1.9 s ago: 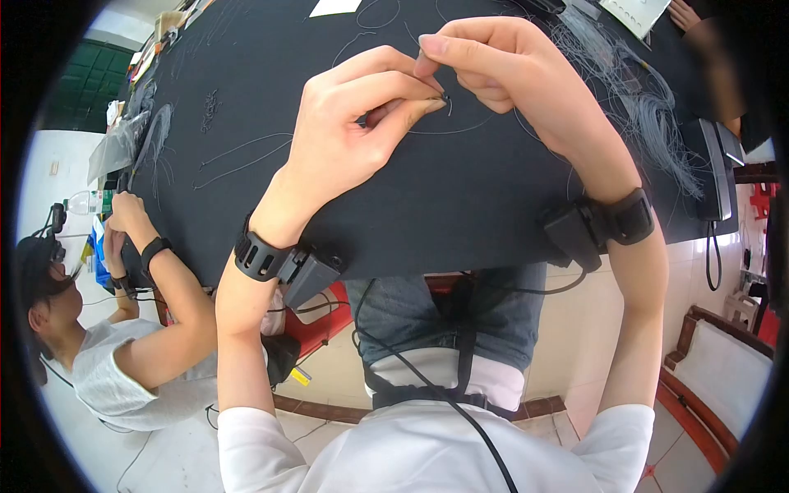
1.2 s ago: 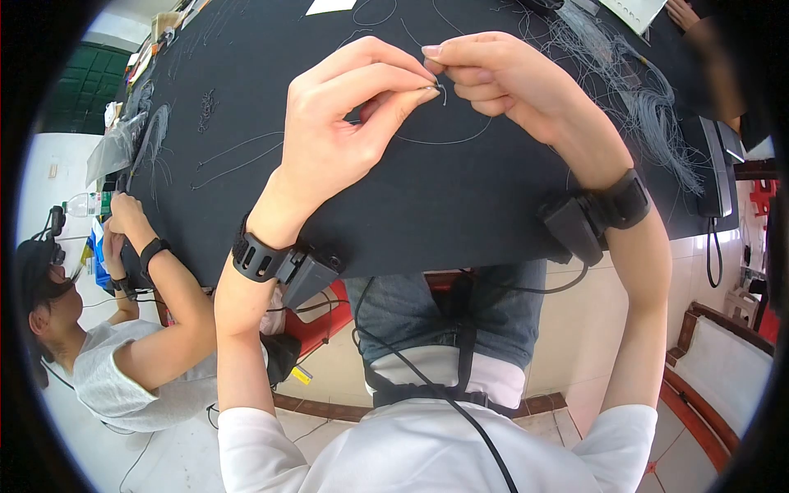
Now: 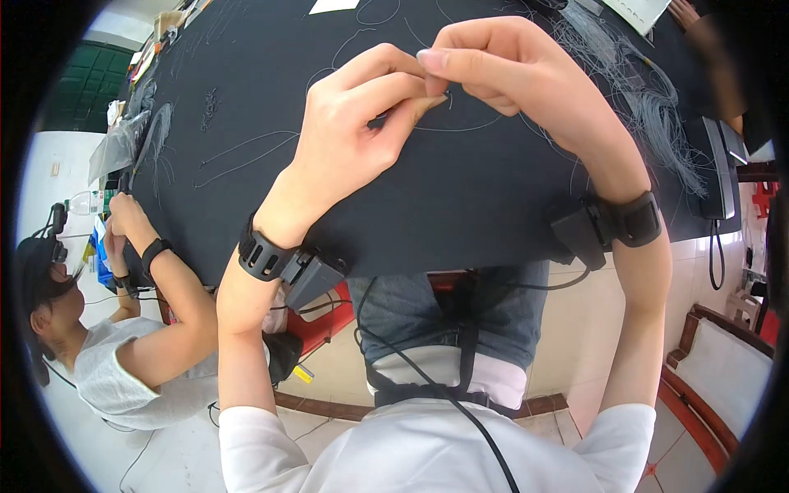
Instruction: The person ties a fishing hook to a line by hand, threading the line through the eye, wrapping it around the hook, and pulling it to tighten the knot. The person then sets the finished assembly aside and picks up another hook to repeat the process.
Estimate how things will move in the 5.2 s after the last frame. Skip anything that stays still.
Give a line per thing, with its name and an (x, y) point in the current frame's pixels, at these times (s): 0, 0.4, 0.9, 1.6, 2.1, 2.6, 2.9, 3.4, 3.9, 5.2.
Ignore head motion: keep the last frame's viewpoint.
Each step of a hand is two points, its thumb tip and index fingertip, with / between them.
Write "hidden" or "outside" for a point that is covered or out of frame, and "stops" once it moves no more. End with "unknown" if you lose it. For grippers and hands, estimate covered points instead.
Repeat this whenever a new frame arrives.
small dark fishing hook: (448, 97) (453, 102) (414, 57) (450, 96) (411, 56) (445, 96) (449, 97) (409, 57) hidden (364, 22)
thin gray fishing line: (456, 129) (460, 131) (447, 125) (461, 124) (444, 122) (457, 130) (462, 127) (443, 120) (460, 132) (387, 49)
left hand: (426, 98)/(432, 93) (432, 103)/(438, 98) (399, 66)/(403, 60) (431, 99)/(439, 93) (398, 62)/(402, 58) (425, 95)/(431, 92) (430, 99)/(440, 94) (397, 64)/(399, 58) (428, 96)/(434, 93) (359, 35)/(360, 30)
right hand: (431, 62)/(442, 99) (436, 35)/(441, 74) (422, 84)/(430, 100) (439, 33)/(445, 69) (420, 91)/(433, 104) (426, 72)/(438, 100) (440, 39)/(444, 73) (422, 95)/(437, 110) (428, 72)/(446, 106) (411, 78)/(422, 82)

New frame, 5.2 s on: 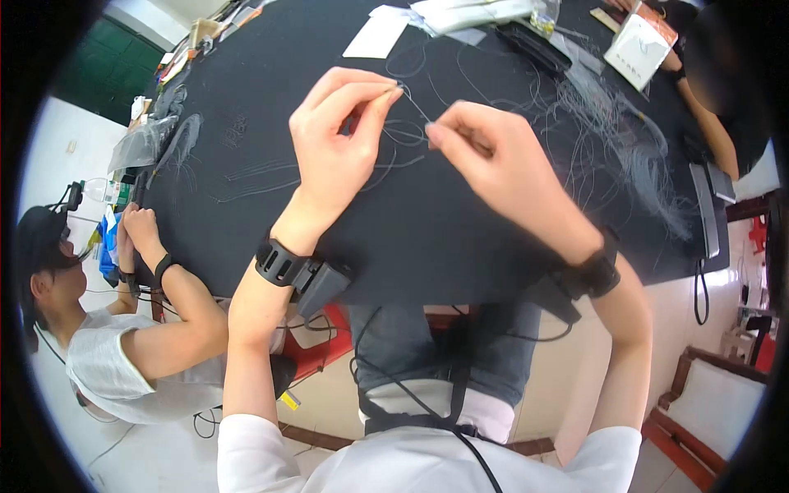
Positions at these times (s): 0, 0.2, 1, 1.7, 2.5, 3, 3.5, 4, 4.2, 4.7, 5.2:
small dark fishing hook: (401, 85) (399, 85) (439, 114) (440, 114) (436, 121) (415, 99) (414, 98) (432, 116) (435, 117) (435, 119) (408, 96)
thin gray fishing line: (417, 111) (401, 134) (432, 167) (425, 171) (424, 170) (411, 136) (407, 130) (418, 142) (419, 143) (425, 145) (452, 78)
left hand: (395, 95)/(397, 92) (387, 93)/(391, 87) (423, 120)/(429, 109) (425, 124)/(437, 108) (423, 127)/(434, 118) (403, 97)/(409, 94) (403, 98)/(410, 96) (423, 120)/(430, 120) (426, 121)/(432, 121) (426, 121)/(432, 121) (395, 100)/(407, 100)
right hand: (434, 138)/(441, 141) (431, 143)/(432, 140) (446, 118)/(438, 123) (443, 123)/(436, 128) (447, 121)/(439, 127) (442, 123)/(430, 128) (447, 114)/(450, 99) (440, 122)/(445, 125) (442, 122)/(447, 124) (443, 123)/(451, 125) (522, 54)/(524, 59)

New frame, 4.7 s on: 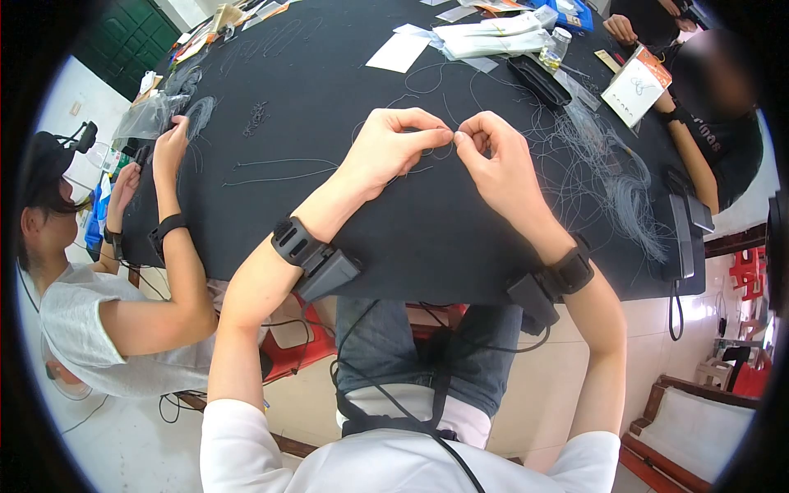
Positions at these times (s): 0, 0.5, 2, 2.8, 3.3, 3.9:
small dark fishing hook: (452, 133) (431, 110) (428, 116) (417, 112) stops
thin gray fishing line: (440, 155) (471, 100) (481, 112) (475, 112) (470, 108) (486, 106)
left hand: (445, 134)/(449, 135) (420, 112)/(428, 114) (421, 117)/(426, 115) (411, 115)/(411, 114) (402, 111)/(407, 111) (408, 114)/(414, 115)
right hand: (459, 137)/(465, 141) (533, 88)/(533, 92) (583, 76)/(579, 79) (567, 79)/(562, 84) (580, 78)/(577, 82) (622, 88)/(623, 89)

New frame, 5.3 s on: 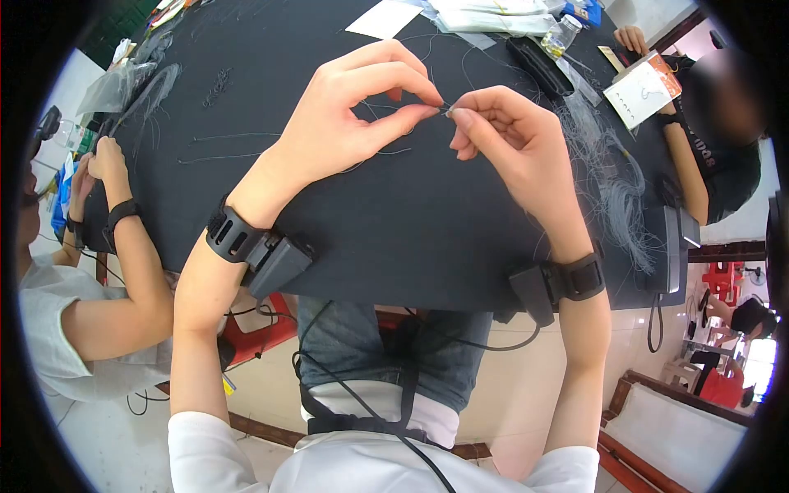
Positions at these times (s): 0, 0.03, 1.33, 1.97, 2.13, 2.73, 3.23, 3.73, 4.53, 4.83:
small dark fishing hook: (445, 108) (444, 109) (448, 122) (447, 112) (448, 110) (447, 111) (323, 46) (203, 125) hidden hidden
thin gray fishing line: (432, 68) (431, 69) (435, 84) (434, 78) (434, 79) (433, 77) (380, 63) (287, 123) (363, 111) (363, 111)
left hand: (421, 111)/(431, 101) (421, 111)/(431, 102) (422, 121)/(423, 118) (420, 113)/(434, 104) (422, 113)/(432, 105) (426, 114)/(434, 104) (323, 48)/(318, 37) (200, 118)/(201, 114) (228, 87)/(224, 86) (261, 74)/(258, 75)
right hand: (463, 118)/(452, 110) (463, 118)/(451, 111) (458, 130)/(460, 127) (460, 123)/(448, 119) (461, 120)/(450, 118) (461, 124)/(452, 124) (485, 99)/(474, 105) (506, 89)/(496, 84) (499, 94)/(493, 91) (516, 83)/(508, 78)

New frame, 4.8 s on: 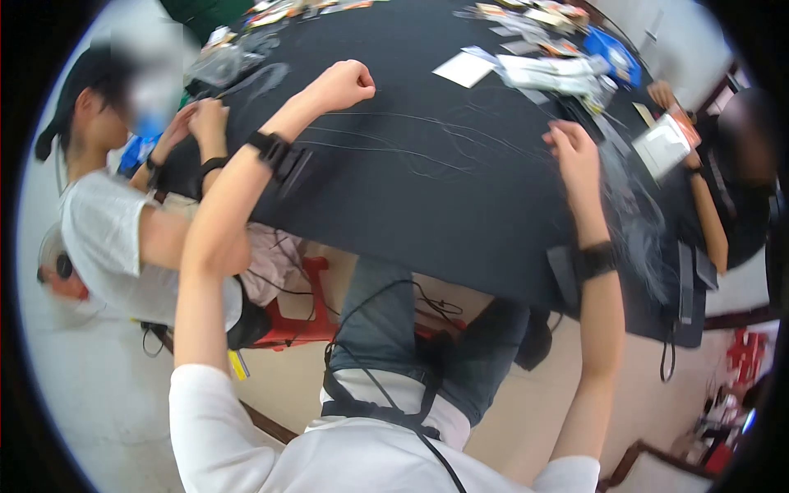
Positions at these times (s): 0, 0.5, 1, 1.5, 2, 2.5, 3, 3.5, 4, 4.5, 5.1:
small dark fishing hook: (375, 91) (516, 194) (520, 197) (525, 201) (525, 201) (525, 201) (525, 201) (525, 201) (525, 201) (525, 201) (513, 197)
thin gray fishing line: hidden hidden (566, 198) (543, 162) (595, 154) (505, 142) (458, 163) (488, 140) (483, 163) (481, 156) (487, 160)
left hand: (372, 91)/(368, 91) (516, 181)/(517, 180) (537, 178)/(536, 177) (537, 163)/(538, 152) (561, 151)/(567, 164) (359, 113)/(353, 83) (493, 126)/(496, 135) (480, 147)/(479, 155) (478, 158)/(477, 166) (470, 150)/(470, 161) (473, 159)/(473, 167)
right hand: (556, 129)/(551, 125) (670, 189)/(664, 180) (574, 202)/(579, 198) (546, 168)/(553, 173) (645, 131)/(645, 125) (568, 140)/(570, 129) (504, 116)/(507, 109) (505, 144)/(502, 122) (491, 160)/(492, 161) (497, 162)/(496, 161) (514, 186)/(519, 185)

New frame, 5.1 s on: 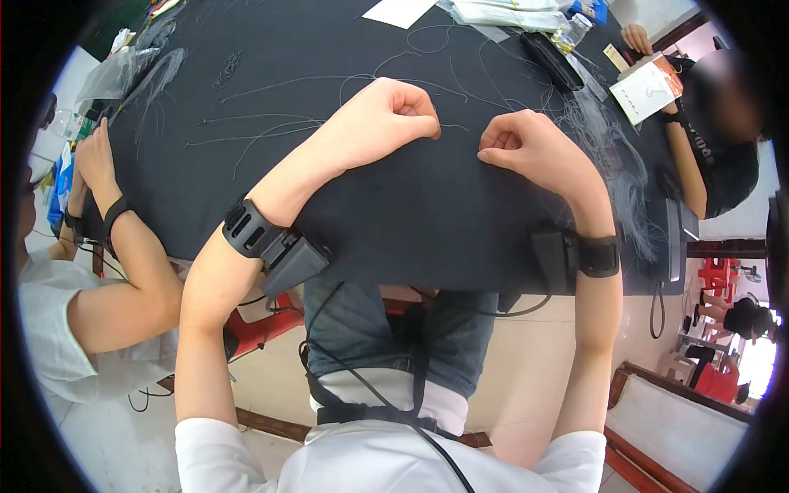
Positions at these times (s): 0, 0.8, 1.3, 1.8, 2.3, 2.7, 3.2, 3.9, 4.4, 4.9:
small dark fishing hook: (480, 158) (476, 128) (457, 121) (457, 114) (455, 118) (454, 120) (464, 112) (459, 106) (477, 95) (458, 85)
thin gray fishing line: (451, 124) (458, 129) (276, 128) (280, 127) (282, 126) (282, 127) (284, 127) (285, 125) (306, 140) (410, 206)
left hand: (433, 126)/(432, 134) (442, 135)/(439, 137) (449, 129)/(448, 128) (449, 122)/(448, 119) (448, 117)/(449, 121) (448, 121)/(452, 127) (455, 112)/(457, 117) (451, 110)/(457, 114) (460, 88)/(477, 99) (446, 80)/(457, 90)
right hand: (487, 152)/(492, 148) (487, 115)/(471, 106) (469, 118)/(459, 114) (467, 122)/(459, 118) (469, 123)/(459, 117) (468, 123)/(457, 117) (480, 115)/(468, 109) (473, 119)/(465, 102) (420, 181)/(399, 176) (429, 168)/(417, 204)

